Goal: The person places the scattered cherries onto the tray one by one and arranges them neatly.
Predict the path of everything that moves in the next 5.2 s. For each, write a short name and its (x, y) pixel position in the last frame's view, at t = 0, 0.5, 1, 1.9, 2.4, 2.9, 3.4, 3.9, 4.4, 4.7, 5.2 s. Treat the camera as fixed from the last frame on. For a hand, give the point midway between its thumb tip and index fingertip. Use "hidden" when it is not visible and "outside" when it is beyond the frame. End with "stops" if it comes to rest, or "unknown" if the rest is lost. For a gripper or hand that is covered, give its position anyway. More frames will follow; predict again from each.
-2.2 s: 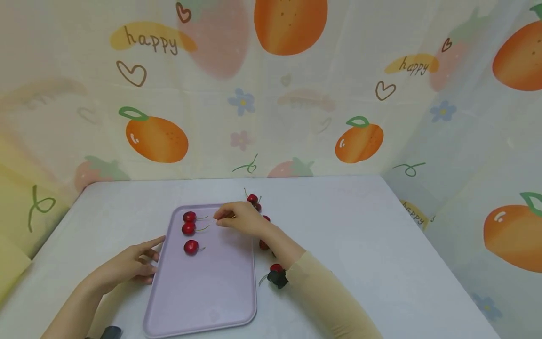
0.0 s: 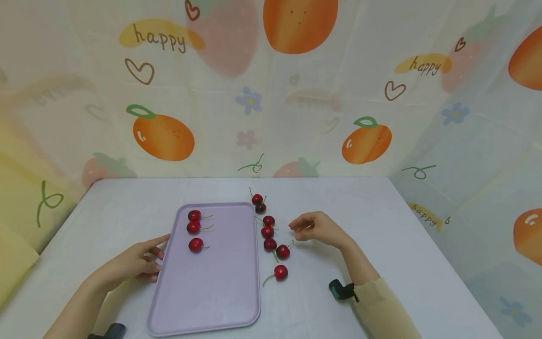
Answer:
red cherry with stem: (283, 251) (283, 251) (283, 251) (283, 252) (282, 251) (283, 249) (281, 248) (276, 248) (268, 248) (260, 251) (245, 252)
right hand: (288, 232) (289, 237) (288, 241) (287, 242) (287, 241) (288, 240) (287, 238) (282, 238) (275, 240) (268, 241) (255, 243)

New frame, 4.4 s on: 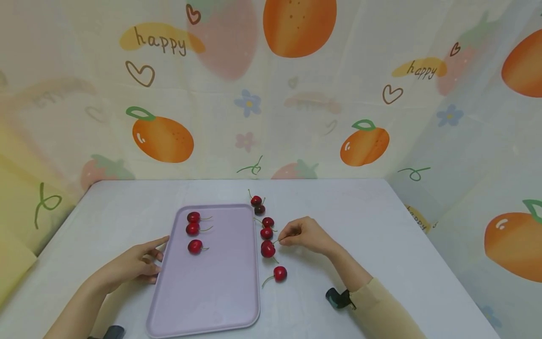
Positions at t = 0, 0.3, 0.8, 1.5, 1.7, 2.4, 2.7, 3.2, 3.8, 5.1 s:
red cherry with stem: (268, 250) (260, 252) (245, 253) (221, 256) (215, 257) (198, 259) (194, 260) (188, 260) stops
right hand: (275, 241) (268, 243) (254, 244) (233, 247) (227, 249) (211, 252) (208, 254) (201, 254) stops

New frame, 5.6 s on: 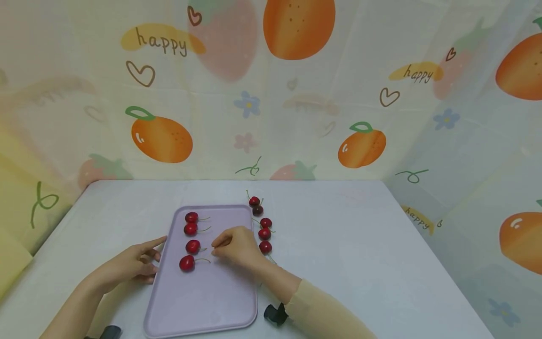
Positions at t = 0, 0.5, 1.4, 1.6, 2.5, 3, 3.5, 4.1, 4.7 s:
red cherry with stem: (277, 274) (277, 274) (277, 274) (277, 274) (278, 275) (277, 275) (276, 271) (265, 261) (243, 262)
right hand: (209, 249) (224, 241) (263, 245) (269, 250) (269, 270) (269, 275) (268, 272) (257, 259) (235, 262)

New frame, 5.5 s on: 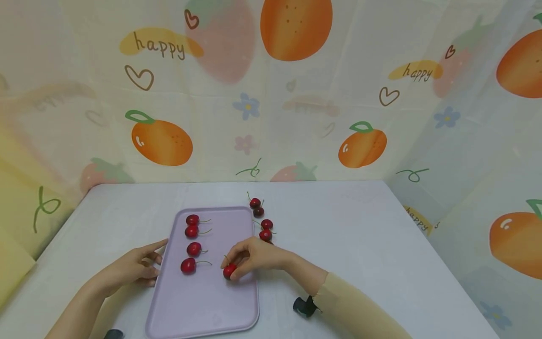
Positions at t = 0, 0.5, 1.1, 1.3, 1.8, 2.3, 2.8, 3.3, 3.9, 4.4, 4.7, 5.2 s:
red cherry with stem: (229, 271) (211, 274) (194, 279) (189, 281) (189, 283) (188, 285) (188, 280) stops
right hand: (223, 272) (206, 273) (189, 276) (184, 279) (184, 281) (182, 283) (186, 279) (197, 270) (214, 253) (231, 232) (245, 223) (266, 228)

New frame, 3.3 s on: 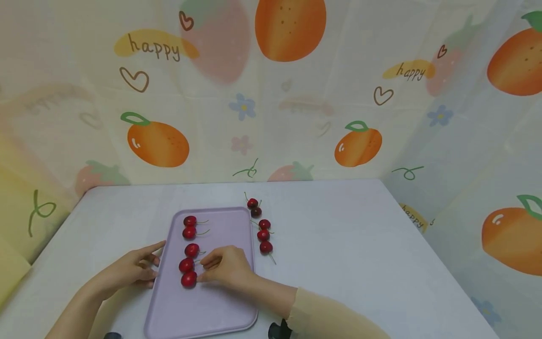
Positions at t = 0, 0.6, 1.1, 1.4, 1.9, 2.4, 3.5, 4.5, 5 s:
right hand: (195, 271) (212, 254) (229, 233) (243, 223) (264, 228) (270, 243) (267, 258) (269, 257) (267, 249)

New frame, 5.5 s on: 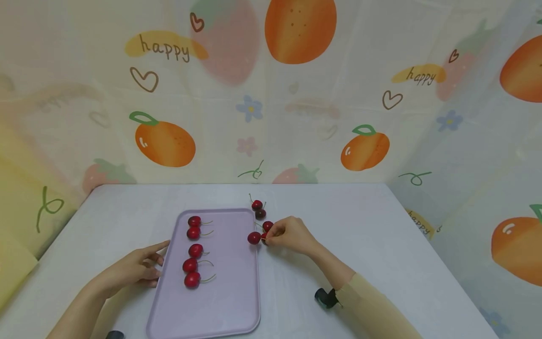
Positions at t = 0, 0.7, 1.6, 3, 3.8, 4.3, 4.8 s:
dark red cherry with stem: (254, 238) (239, 227) (228, 219) (224, 222) stops
right hand: (262, 240) (249, 229) (236, 219) (232, 220) (234, 221) (236, 218) (241, 211)

